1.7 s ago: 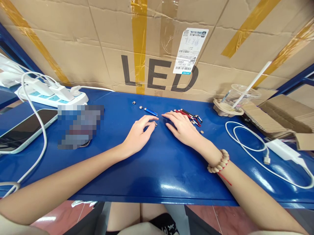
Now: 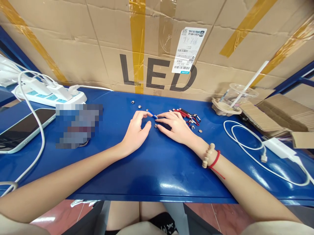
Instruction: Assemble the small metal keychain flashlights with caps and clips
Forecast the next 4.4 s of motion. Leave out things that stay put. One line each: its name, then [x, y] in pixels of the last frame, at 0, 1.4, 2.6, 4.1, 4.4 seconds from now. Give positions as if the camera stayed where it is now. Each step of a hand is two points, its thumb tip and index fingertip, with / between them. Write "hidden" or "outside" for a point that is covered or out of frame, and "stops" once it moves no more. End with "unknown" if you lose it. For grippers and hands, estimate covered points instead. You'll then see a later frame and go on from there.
blue metal flashlight barrel: [152, 114] [154, 121] [147, 119] [150, 123] [151, 125]
left hand: [149, 122]/[153, 116] [155, 123]/[157, 121] [152, 119]/[151, 125] [158, 124]/[159, 124] [159, 126]/[160, 124]
right hand: [158, 125]/[155, 123] [161, 122]/[156, 117] [171, 119]/[172, 123] [165, 119]/[164, 119] [163, 121]/[159, 119]

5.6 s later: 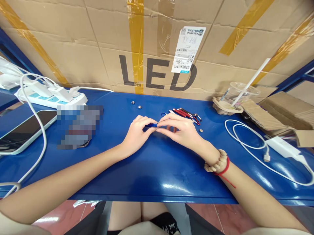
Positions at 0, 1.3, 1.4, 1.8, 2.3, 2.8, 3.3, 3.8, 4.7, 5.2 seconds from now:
blue metal flashlight barrel: [151, 125] [149, 124] [148, 123] [148, 122] [152, 125] [154, 122] [154, 121] [151, 119] [154, 125] [154, 124]
left hand: [156, 127]/[158, 126] [158, 125]/[158, 126] [158, 124]/[158, 125] [157, 119]/[157, 127] [159, 123]/[159, 130] [158, 122]/[157, 133] [156, 120]/[158, 130] [153, 117]/[154, 129] [158, 126]/[161, 127] [158, 124]/[160, 127]
right hand: [159, 129]/[156, 128] [163, 131]/[167, 130] [164, 135]/[164, 129] [164, 130]/[167, 130] [160, 127]/[162, 128] [160, 121]/[158, 120] [165, 116]/[162, 116] [173, 118]/[169, 115] [170, 119]/[169, 121] [162, 123]/[161, 122]

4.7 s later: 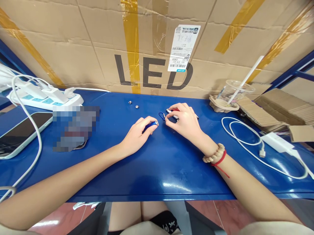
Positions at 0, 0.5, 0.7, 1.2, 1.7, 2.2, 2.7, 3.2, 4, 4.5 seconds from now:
blue metal flashlight barrel: [151, 124] [151, 123] [151, 123] [144, 120] [145, 121] [144, 122] [145, 122] [145, 123] [148, 125] [149, 127]
small silver end cap: [154, 125] [154, 125] [154, 125] [154, 125] [154, 126] [154, 126] [154, 127] [154, 127] [159, 118] [157, 121]
left hand: [155, 125]/[158, 126] [155, 123]/[157, 127] [155, 122]/[155, 130] [150, 118]/[151, 121] [151, 119]/[153, 121] [151, 119]/[154, 122] [152, 120]/[154, 123] [152, 120]/[154, 123] [155, 124]/[157, 124] [156, 126]/[158, 124]
right hand: [167, 118]/[167, 120] [159, 122]/[158, 122] [159, 122]/[157, 123] [159, 122]/[156, 122] [158, 127]/[149, 126] [158, 127]/[150, 126] [157, 129]/[153, 128] [156, 130]/[153, 129] [163, 117]/[159, 117] [160, 120]/[158, 121]

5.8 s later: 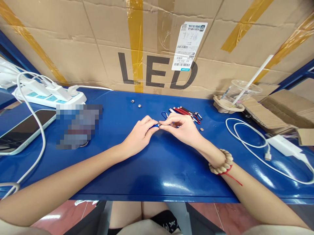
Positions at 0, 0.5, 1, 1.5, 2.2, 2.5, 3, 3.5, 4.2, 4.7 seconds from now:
blue metal flashlight barrel: [154, 126] [157, 127] [158, 132] [155, 132] [154, 128] [155, 125] [154, 126] [152, 129] stops
small silver end cap: [159, 125] [161, 127] [163, 132] [162, 131] [162, 128] [161, 127] [161, 125] [160, 128] stops
left hand: [158, 126]/[161, 128] [159, 127]/[160, 133] [161, 132]/[163, 138] [159, 131]/[163, 133] [159, 128]/[165, 127] [157, 126]/[162, 123] [158, 126]/[161, 129] [159, 129]/[154, 131] stops
right hand: [159, 126]/[158, 125] [162, 129]/[161, 130] [163, 135]/[165, 136] [159, 133]/[166, 135] [159, 131]/[166, 134] [159, 125]/[164, 127] [162, 128]/[161, 127] [159, 130]/[163, 131] [157, 129]/[164, 132] [155, 129]/[161, 131]

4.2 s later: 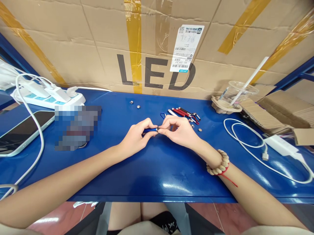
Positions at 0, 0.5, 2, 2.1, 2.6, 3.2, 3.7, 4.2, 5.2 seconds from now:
small silver end cap: [158, 129] [158, 128] [158, 123] [158, 124] [158, 123] [158, 124] [158, 123] [158, 130] [158, 128]
left hand: [157, 131]/[152, 132] [156, 130]/[153, 130] [156, 125]/[159, 126] [155, 125]/[159, 125] [156, 125]/[160, 125] [156, 125]/[161, 124] [156, 126]/[156, 124] [154, 130]/[154, 133] [156, 129]/[158, 127]
right hand: [156, 130]/[162, 132] [153, 130]/[159, 131] [160, 126]/[157, 122] [160, 126]/[158, 124] [160, 126]/[158, 125] [158, 128]/[161, 127] [158, 126]/[158, 125] [156, 134]/[159, 132] [155, 131]/[162, 132]

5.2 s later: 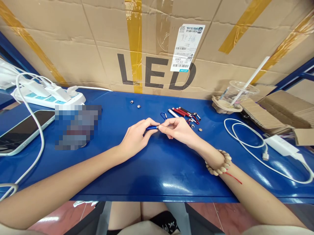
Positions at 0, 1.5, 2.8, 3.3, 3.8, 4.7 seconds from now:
left hand: [156, 129]/[158, 127] [157, 131]/[155, 132] [156, 126]/[159, 128] [158, 132]/[155, 132] [157, 131]/[154, 134] [157, 129]/[159, 128]
right hand: [155, 131]/[162, 132] [158, 131]/[160, 130] [159, 127]/[159, 124] [157, 135]/[164, 134] [155, 130]/[163, 134] [155, 131]/[162, 132]

